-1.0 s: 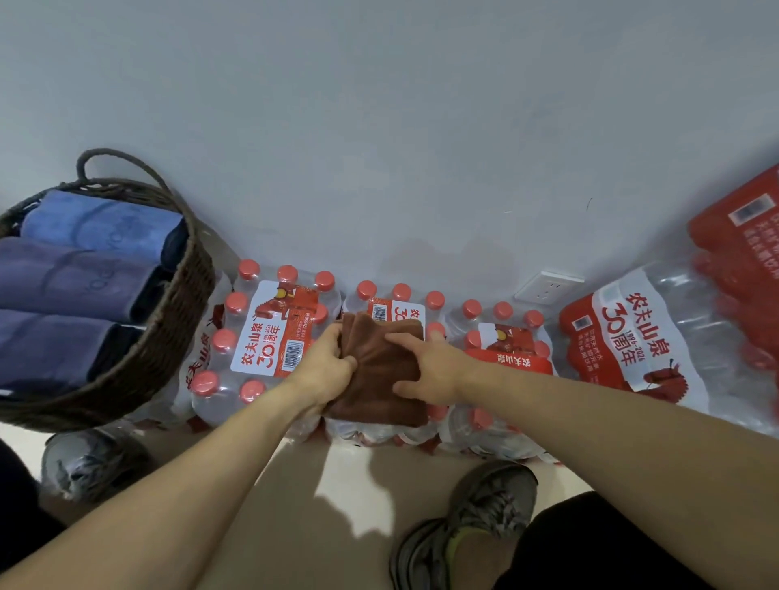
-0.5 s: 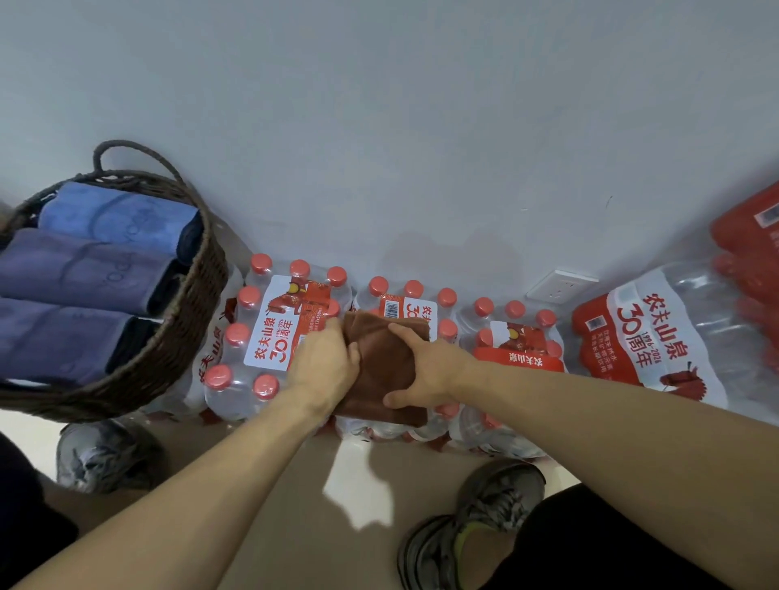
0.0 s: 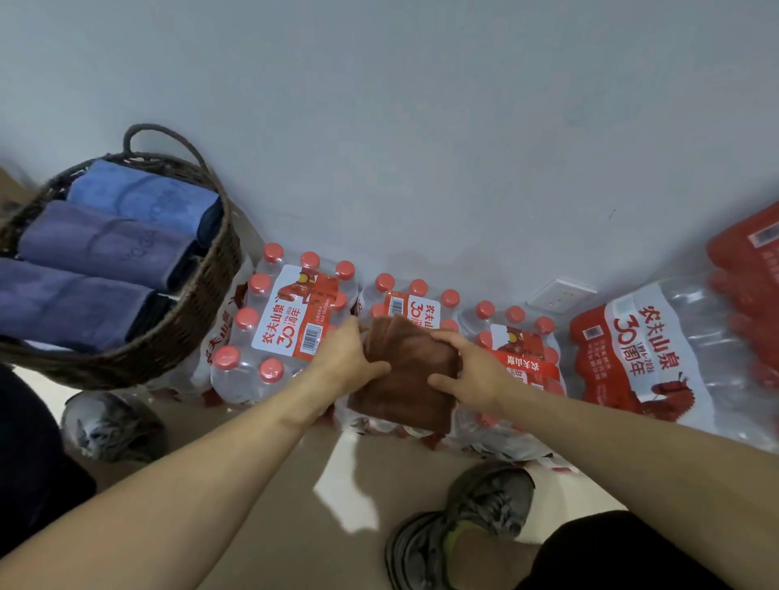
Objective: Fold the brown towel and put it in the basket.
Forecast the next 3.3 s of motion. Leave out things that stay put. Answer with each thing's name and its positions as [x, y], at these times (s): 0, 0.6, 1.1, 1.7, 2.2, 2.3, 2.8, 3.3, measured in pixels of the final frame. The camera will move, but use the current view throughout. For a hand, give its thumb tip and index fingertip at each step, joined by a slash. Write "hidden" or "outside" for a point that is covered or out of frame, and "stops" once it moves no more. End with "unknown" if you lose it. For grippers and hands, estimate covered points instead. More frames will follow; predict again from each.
brown towel: [407, 375] [404, 370] [402, 368] [402, 366] [392, 380] [389, 380] [312, 295] [138, 165]
left hand: [389, 366]/[364, 330] [365, 414]/[382, 384] [377, 345]/[363, 350] [380, 329]/[366, 322] [371, 361]/[358, 359] [371, 384]/[371, 343] [280, 300]/[290, 297] [98, 138]/[76, 131]
right hand: [426, 378]/[429, 333] [429, 451]/[417, 375] [432, 363]/[423, 368] [432, 349]/[438, 357] [406, 361]/[410, 360] [406, 370]/[422, 356] [362, 277]/[359, 278] [171, 145]/[209, 164]

